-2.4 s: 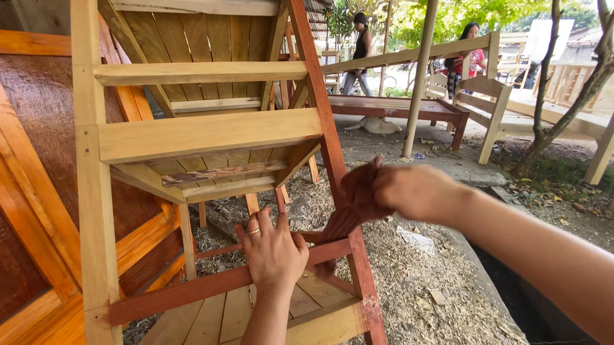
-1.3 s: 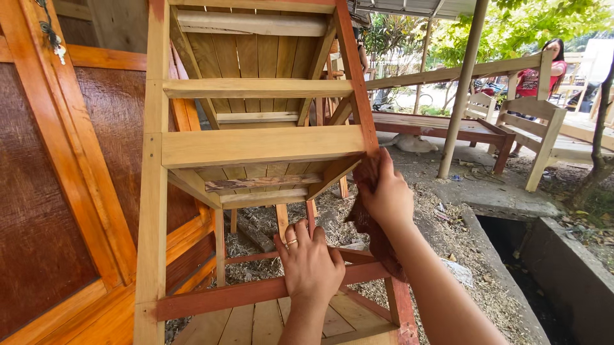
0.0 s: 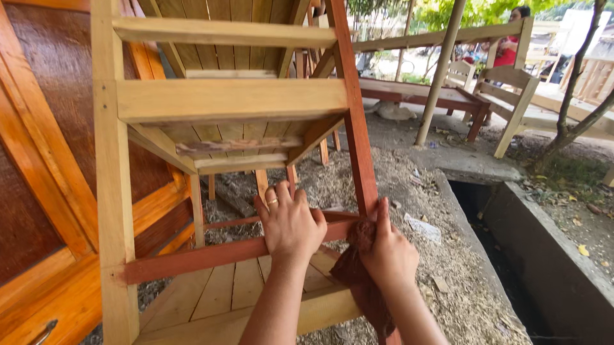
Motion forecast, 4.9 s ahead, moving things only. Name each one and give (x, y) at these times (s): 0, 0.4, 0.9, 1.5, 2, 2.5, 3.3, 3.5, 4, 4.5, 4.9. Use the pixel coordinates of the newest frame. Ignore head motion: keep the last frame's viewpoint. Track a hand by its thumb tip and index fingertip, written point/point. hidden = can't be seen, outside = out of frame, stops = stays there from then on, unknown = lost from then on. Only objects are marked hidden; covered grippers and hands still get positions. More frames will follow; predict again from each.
reddish-brown staining rag: (361, 268) (358, 270) (359, 273) (364, 274) (364, 277) (366, 276) (364, 283) (366, 277) (387, 280) (372, 282) (381, 300)
left hand: (310, 210)/(294, 199) (312, 210)/(296, 198) (316, 215)/(310, 193) (323, 275)/(317, 253) (323, 279)/(313, 257) (325, 281)/(313, 257) (329, 280)/(317, 258) (326, 277)/(313, 260) (326, 273)/(311, 250) (322, 274)/(308, 251) (323, 278)/(310, 253)
right hand: (361, 237)/(387, 194) (358, 238)/(391, 196) (357, 238)/(384, 197) (365, 248)/(399, 203) (363, 248)/(410, 211) (364, 237)/(409, 191) (369, 225)/(383, 186) (365, 231)/(386, 183) (381, 251)/(415, 195) (364, 239)/(411, 196) (366, 271)/(411, 219)

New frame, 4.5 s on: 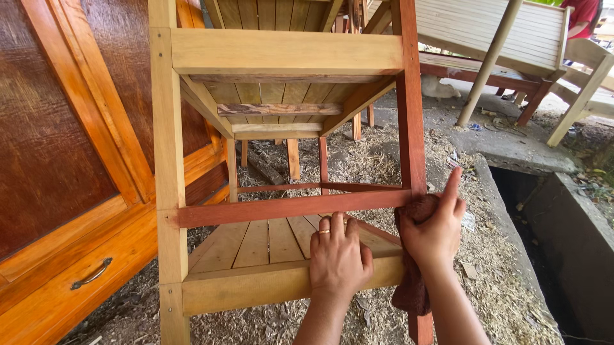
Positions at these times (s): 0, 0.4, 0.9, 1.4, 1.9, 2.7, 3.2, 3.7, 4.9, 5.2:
reddish-brown staining rag: (411, 259) (417, 278) (413, 280) (411, 283) (447, 307) (415, 246) (342, 284) (287, 209) (261, 268) (264, 266)
left hand: (358, 246)/(344, 221) (359, 250)/(347, 223) (359, 249)/(347, 224) (359, 250)/(347, 225) (363, 250)/(349, 227) (356, 252)/(345, 230) (306, 250)/(321, 227) (165, 249)/(162, 237) (158, 255)/(164, 241) (163, 253)/(168, 236)
right hand: (405, 215)/(465, 173) (403, 248)/(458, 199) (400, 248)/(453, 190) (397, 249)/(445, 183) (459, 271)/(508, 244) (412, 225)/(427, 208) (353, 269)/(362, 251) (298, 182)/(304, 178) (160, 265)/(191, 234) (172, 250)/(190, 239)

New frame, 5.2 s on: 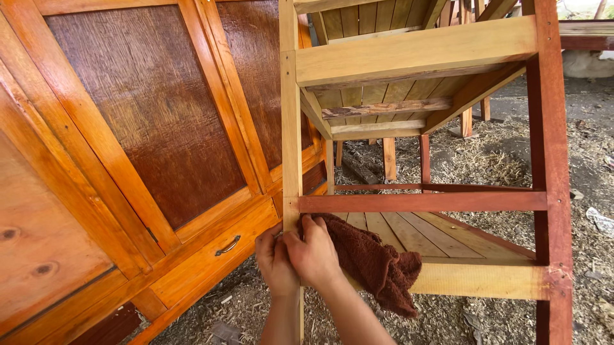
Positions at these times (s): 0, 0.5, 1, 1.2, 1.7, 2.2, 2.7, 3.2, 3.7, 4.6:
reddish-brown staining rag: (365, 257) (369, 259) (368, 259) (367, 259) (367, 258) (374, 261) (372, 257) (361, 257) (376, 250) (323, 229)
left hand: (281, 235)/(284, 221) (280, 225)/(289, 224) (279, 227)/(292, 224) (281, 225)/(292, 227) (280, 225)/(292, 224) (279, 225)/(292, 224) (279, 226)/(293, 228) (279, 223)/(287, 230) (279, 224)/(289, 227) (280, 216)/(295, 224)
right hand: (288, 232)/(301, 225) (293, 230)/(299, 222) (290, 225)/(299, 223) (295, 228)/(301, 219) (298, 226)/(300, 217) (308, 267)/(310, 258) (294, 242)/(306, 220) (354, 232)/(372, 220) (375, 216)/(378, 219) (299, 235)/(302, 238)

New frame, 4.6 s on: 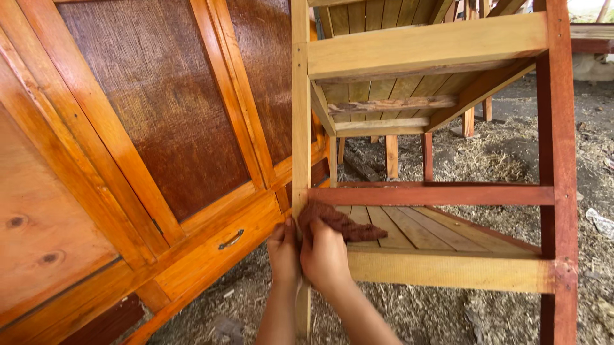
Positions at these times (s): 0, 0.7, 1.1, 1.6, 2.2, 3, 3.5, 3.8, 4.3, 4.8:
reddish-brown staining rag: (331, 224) (330, 237) (325, 233) (324, 229) (322, 245) (314, 243) (317, 241) (318, 239) (372, 234) (328, 226)
left hand: (288, 211)/(302, 219) (288, 220)/(302, 220) (285, 219)/(298, 219) (285, 218)/(301, 219) (286, 221)/(300, 224) (286, 218)/(298, 217) (285, 217)/(294, 233) stops
right hand: (308, 230)/(310, 233) (288, 222)/(314, 235) (311, 263)/(310, 249) (301, 222)/(315, 232) (302, 264)/(321, 258) (304, 266)/(323, 258) (313, 266)/(323, 258) (318, 266)/(322, 260) (386, 214)/(384, 214) (296, 237)/(311, 240)

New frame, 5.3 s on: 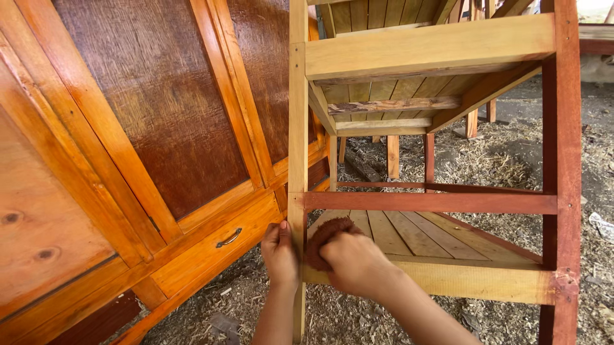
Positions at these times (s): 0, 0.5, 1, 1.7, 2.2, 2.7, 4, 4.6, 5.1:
reddish-brown staining rag: (326, 240) (461, 225) (346, 209) (491, 197) (310, 165) (305, 150) (304, 137) (311, 184) (318, 199)
left hand: (284, 218)/(293, 231) (284, 219)/(296, 231) (282, 219)/(293, 230) (281, 204)/(280, 199) (289, 173)/(295, 170) (293, 172)/(303, 178) (290, 170)/(302, 183) (283, 174)/(302, 174) (289, 175)/(302, 195)
right hand: (339, 267)/(338, 264) (466, 227)/(495, 187) (320, 213)/(324, 195) (491, 218)/(486, 185) (287, 139)/(309, 100) (285, 119)/(305, 91) (288, 108)/(305, 104) (280, 169)/(310, 170) (292, 159)/(309, 170)

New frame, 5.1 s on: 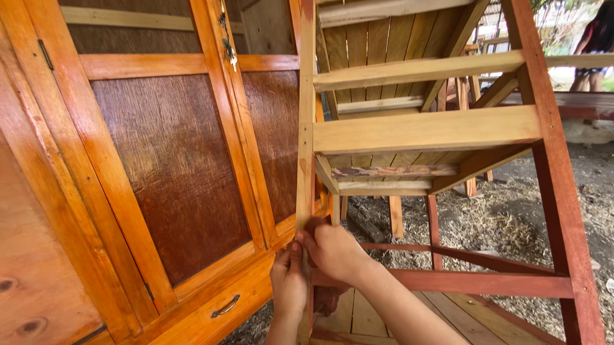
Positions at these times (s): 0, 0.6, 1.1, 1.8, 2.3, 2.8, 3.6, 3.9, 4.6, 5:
reddish-brown staining rag: (323, 270) (322, 219) (329, 284) (322, 275) (329, 290) (322, 278) (332, 290) (333, 291) (336, 289) (329, 280)
left hand: (294, 243)/(307, 263) (294, 238)/(306, 245) (294, 239)/(310, 247) (295, 239)/(302, 247) (294, 240)/(303, 242) (295, 236)/(308, 250) (294, 233)/(304, 233) (294, 232)/(305, 243) (294, 230)/(306, 231) (298, 227)/(303, 246)
right hand: (298, 229)/(314, 239) (298, 194)/(312, 204) (309, 272)/(331, 263) (315, 275)/(328, 263) (304, 287)/(328, 272) (312, 277)/(332, 268) (298, 280)/(306, 268) (304, 278)/(330, 272) (297, 274)/(308, 268) (311, 266)/(334, 263)

